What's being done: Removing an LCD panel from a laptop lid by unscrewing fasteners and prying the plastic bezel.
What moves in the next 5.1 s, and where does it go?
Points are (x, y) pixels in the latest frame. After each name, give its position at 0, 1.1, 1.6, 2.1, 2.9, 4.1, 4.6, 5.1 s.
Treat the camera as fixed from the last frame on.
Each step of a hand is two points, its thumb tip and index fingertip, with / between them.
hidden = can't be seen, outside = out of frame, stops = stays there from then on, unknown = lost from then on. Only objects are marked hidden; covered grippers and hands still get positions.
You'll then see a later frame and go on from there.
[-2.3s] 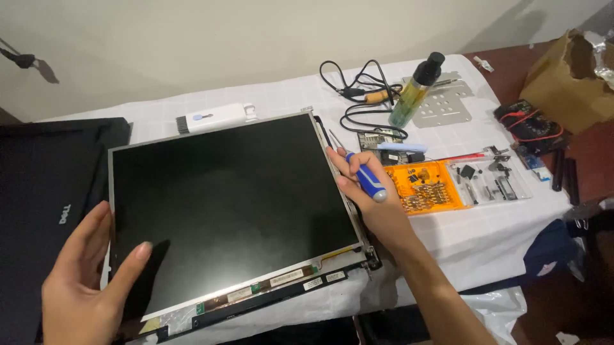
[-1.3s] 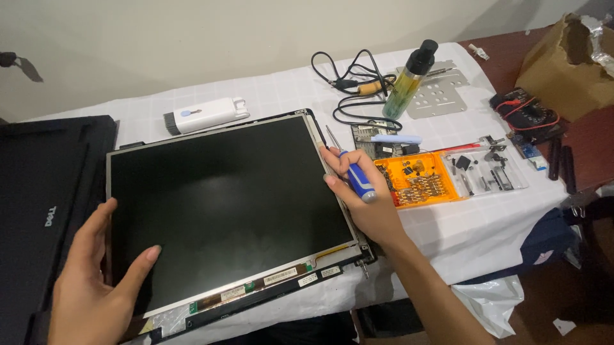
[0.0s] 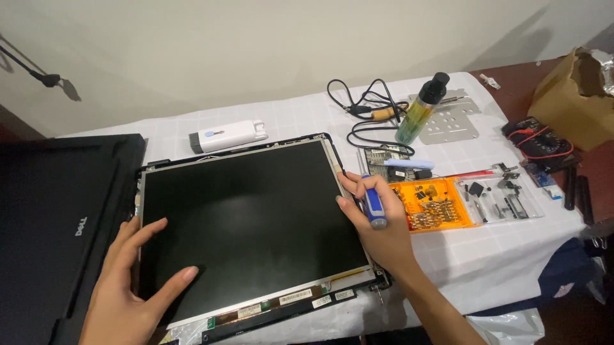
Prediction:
blue and grey screwdriver: (372, 202) (376, 214) (363, 207) (349, 186) (371, 195) (372, 100) (387, 108) (413, 95)
laptop LCD panel in lid frame: (251, 235) (258, 242) (253, 266) (266, 259) (279, 257) (230, 265) (219, 254) (232, 239)
left hand: (191, 274)/(166, 222) (177, 280)/(152, 230) (199, 266)/(178, 217) (240, 245)/(201, 185) (208, 214)/(165, 182) (304, 200)/(300, 163) (313, 191)/(312, 159) (340, 177)/(325, 170)
right hand: (341, 200)/(358, 201) (345, 213)/(362, 213) (332, 212)/(345, 207) (322, 197)/(334, 188) (345, 210)/(352, 202) (372, 76)/(346, 98) (376, 87)/(362, 121) (388, 85)/(401, 121)

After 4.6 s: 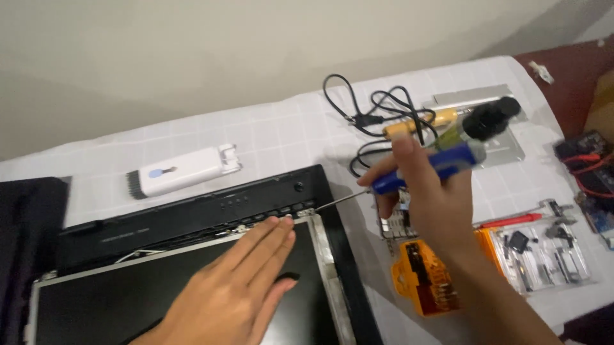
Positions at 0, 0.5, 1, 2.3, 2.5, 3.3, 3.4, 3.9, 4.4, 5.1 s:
blue and grey screwdriver: (414, 172) (460, 152) (509, 138) (530, 165) (538, 163) (522, 157) (497, 157) (422, 162) (422, 164) (419, 167)
laptop LCD panel in lid frame: (182, 321) (198, 304) stops
left hand: (297, 285)/(294, 235) (336, 258)/(314, 246) (389, 235)/(393, 244) (398, 224)/(388, 234) (399, 230)/(390, 242) (363, 221)/(368, 220) (319, 206)/(314, 207) (284, 203)/(279, 206) (298, 204)/(276, 213) (298, 216)/(280, 218)
right hand: (399, 139)/(370, 180) (421, 136)/(434, 189) (464, 123)/(504, 186) (545, 114)/(503, 183) (565, 104)/(516, 182) (567, 91)/(496, 171) (553, 96)/(459, 175) (438, 105)/(397, 167) (438, 105)/(397, 173) (432, 114)/(398, 171)

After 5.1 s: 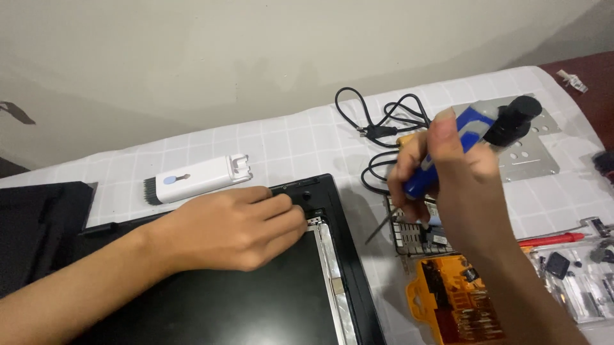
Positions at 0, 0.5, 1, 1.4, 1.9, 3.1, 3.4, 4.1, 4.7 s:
blue and grey screwdriver: (430, 171) (374, 149) (255, 153) (263, 147) (282, 159) (268, 179) (268, 180) (266, 179) (273, 193)
tiny screw: hidden (312, 224) hidden hidden hidden hidden hidden (297, 226) (297, 226)
left hand: (302, 222)/(285, 225) (318, 235)/(326, 216) (290, 212)/(292, 214) (293, 211)/(295, 215) (301, 213)/(310, 196) (304, 214)/(300, 222) (302, 216)/(307, 218) (299, 213)/(305, 215) (300, 218)/(303, 221)
right hand: (440, 114)/(407, 176) (341, 169)/(334, 169) (258, 189)/(245, 170) (269, 181)/(252, 165) (264, 195)/(292, 185) (268, 207)/(241, 132) (250, 205)/(235, 124) (267, 173)/(245, 125) (286, 136)/(255, 136)

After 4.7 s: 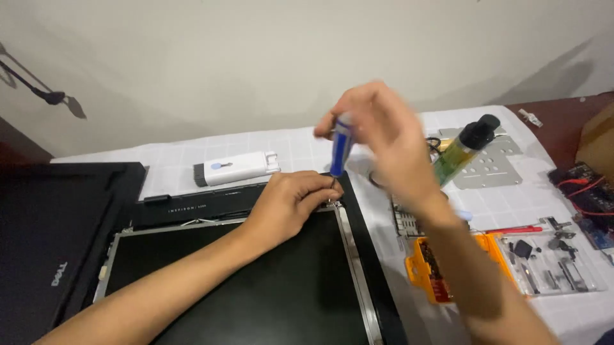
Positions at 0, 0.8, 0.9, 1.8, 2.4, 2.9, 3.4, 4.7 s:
blue and grey screwdriver: (340, 153) (339, 169) (331, 168) (478, 155) (497, 262) (464, 275) (454, 270) (463, 303)
left hand: (338, 191)/(338, 196) (336, 192)/(343, 187) (333, 192)/(341, 187) (350, 207)/(353, 199) (353, 207)/(350, 200) (352, 207)/(352, 195) stops
right hand: (350, 119)/(337, 114) (349, 77)/(357, 146) (344, 76)/(341, 147) (441, 131)/(426, 155) (471, 257)/(456, 247) (477, 284)/(439, 267) (460, 269)/(437, 268) (454, 305)/(432, 273)

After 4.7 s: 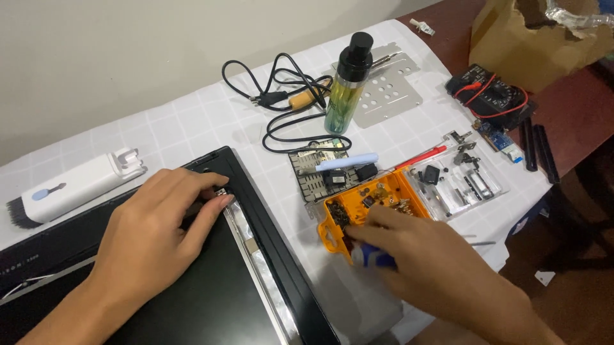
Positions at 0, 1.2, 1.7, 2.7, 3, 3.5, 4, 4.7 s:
blue and grey screwdriver: (377, 258) (376, 261) (367, 250) (366, 241) (368, 234) (376, 225) (371, 238) (342, 244)
laptop LCD panel in lid frame: (144, 324) (144, 324) (144, 324) (144, 324) (144, 324) (144, 324) outside (96, 310)
left hand: (224, 200)/(224, 184) (223, 200)/(220, 187) (223, 202)/(220, 187) (225, 200)/(222, 187) (224, 198)/(222, 185) (183, 223)/(177, 195) (113, 248)/(81, 245) (82, 160)/(8, 214)
right hand: (369, 263)/(343, 235) (382, 263)/(343, 230) (372, 260)/(347, 223) (367, 244)/(367, 240) (368, 238)/(364, 240) (370, 230)/(384, 243) (336, 249)/(323, 245) (295, 260)/(290, 261)

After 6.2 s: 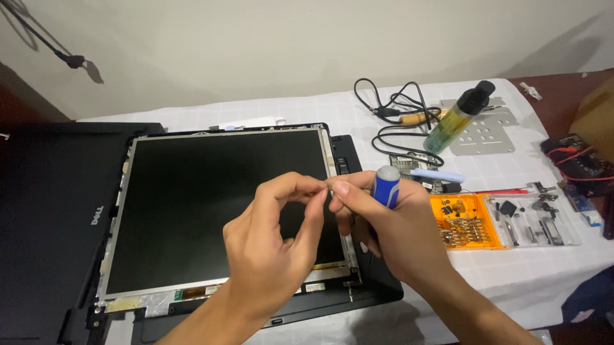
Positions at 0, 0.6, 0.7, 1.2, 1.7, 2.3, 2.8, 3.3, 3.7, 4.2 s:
blue and grey screwdriver: (385, 190) (418, 170) (410, 166) (412, 168) (415, 168) (431, 190) (419, 187) (401, 195) (391, 222) (380, 235)
tiny screw: (329, 190) hidden hidden hidden hidden (360, 265) (358, 265) hidden hidden hidden
left hand: (320, 196)/(309, 185) (325, 236)/(330, 235) (327, 253)/(330, 249) (333, 268)/(340, 272) (352, 289)/(354, 285) (335, 261)/(328, 269) (348, 267)/(330, 254) (356, 262)/(355, 253) (361, 256)/(370, 252) (358, 251)/(350, 257)
right hand: (338, 181)/(335, 206) (403, 126)/(372, 141) (412, 117)/(374, 133) (426, 119)/(387, 141) (431, 120)/(392, 145) (422, 153)/(404, 195) (396, 159)/(387, 202) (424, 187)/(382, 207) (407, 216)/(375, 161) (371, 246)/(360, 208)

